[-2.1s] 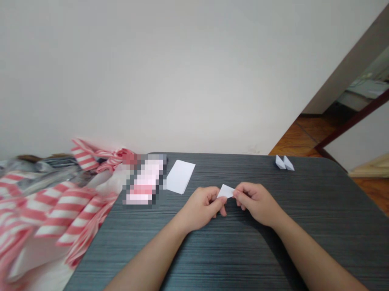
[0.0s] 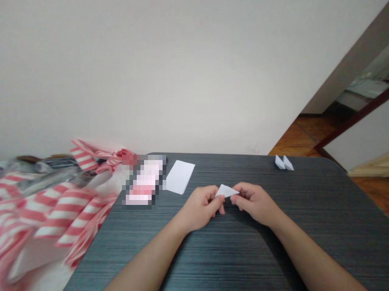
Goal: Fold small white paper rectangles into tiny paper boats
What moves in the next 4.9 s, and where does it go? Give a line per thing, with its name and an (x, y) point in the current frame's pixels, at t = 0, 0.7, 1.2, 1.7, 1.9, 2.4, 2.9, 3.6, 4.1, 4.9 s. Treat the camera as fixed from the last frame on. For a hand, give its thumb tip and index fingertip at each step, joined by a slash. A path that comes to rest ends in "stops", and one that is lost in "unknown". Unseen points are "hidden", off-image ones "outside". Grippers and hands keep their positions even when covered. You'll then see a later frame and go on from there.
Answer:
small folded white paper: (226, 192) (226, 196) (225, 201) (227, 201) (229, 199) (226, 198) (229, 202) (228, 199) (229, 203) (230, 205)
left hand: (224, 197)/(223, 211) (227, 198)/(227, 209) (224, 193)/(230, 209) (228, 197)/(230, 212) (229, 199)/(231, 210) (229, 199)/(230, 200) (229, 200)/(220, 205) (227, 195)/(222, 201) (229, 200)/(224, 211) (228, 203)/(221, 214)

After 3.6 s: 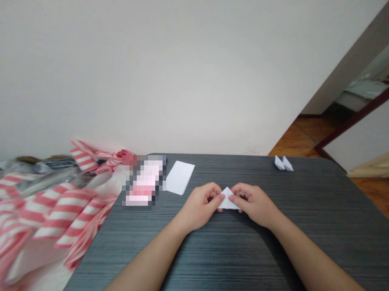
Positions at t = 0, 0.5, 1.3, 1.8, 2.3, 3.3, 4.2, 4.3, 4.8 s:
left hand: (226, 195)/(222, 201) (229, 200)/(224, 211) (228, 204)/(221, 214) (225, 196)/(225, 209) (226, 199)/(228, 209) (223, 191)/(228, 205) (225, 194)/(223, 205) (225, 193)/(224, 205) (226, 195)/(222, 209)
right hand: (230, 198)/(230, 201) (229, 200)/(232, 205) (230, 196)/(230, 203) (231, 198)/(234, 210) (232, 197)/(236, 209) (234, 194)/(238, 204) (231, 208)/(229, 196) (231, 211)/(229, 200) (231, 204)/(231, 206)

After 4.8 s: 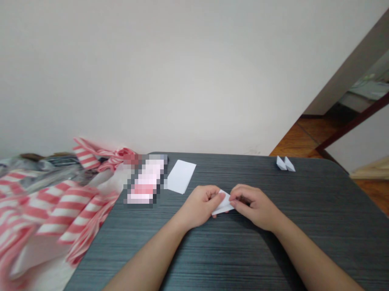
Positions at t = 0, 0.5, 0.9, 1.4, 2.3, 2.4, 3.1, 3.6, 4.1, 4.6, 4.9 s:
small folded white paper: (224, 203) (225, 204) (226, 202) (227, 201) (227, 199) (227, 199) (228, 198) (232, 196) (230, 195) (229, 193) (229, 192)
left hand: (226, 195)/(222, 208) (227, 195)/(221, 210) (231, 204)/(227, 208) (228, 198)/(228, 208) (227, 201)/(229, 211) (228, 202)/(229, 212) (227, 198)/(225, 210) (226, 196)/(226, 208) (225, 194)/(222, 205) (223, 190)/(220, 200) (221, 189)/(218, 201)
right hand: (232, 204)/(232, 206) (232, 198)/(233, 203) (233, 196)/(233, 200) (231, 200)/(230, 195) (229, 203)/(233, 211) (229, 202)/(234, 211) (231, 201)/(233, 207) (233, 198)/(236, 208) (234, 196)/(238, 208) (235, 195)/(242, 208) (236, 193)/(243, 206)

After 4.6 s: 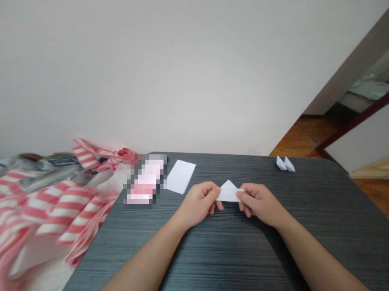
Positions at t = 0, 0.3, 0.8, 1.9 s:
left hand: (222, 189)/(220, 200) (221, 189)/(218, 201) (228, 196)/(226, 201) (225, 191)/(221, 201)

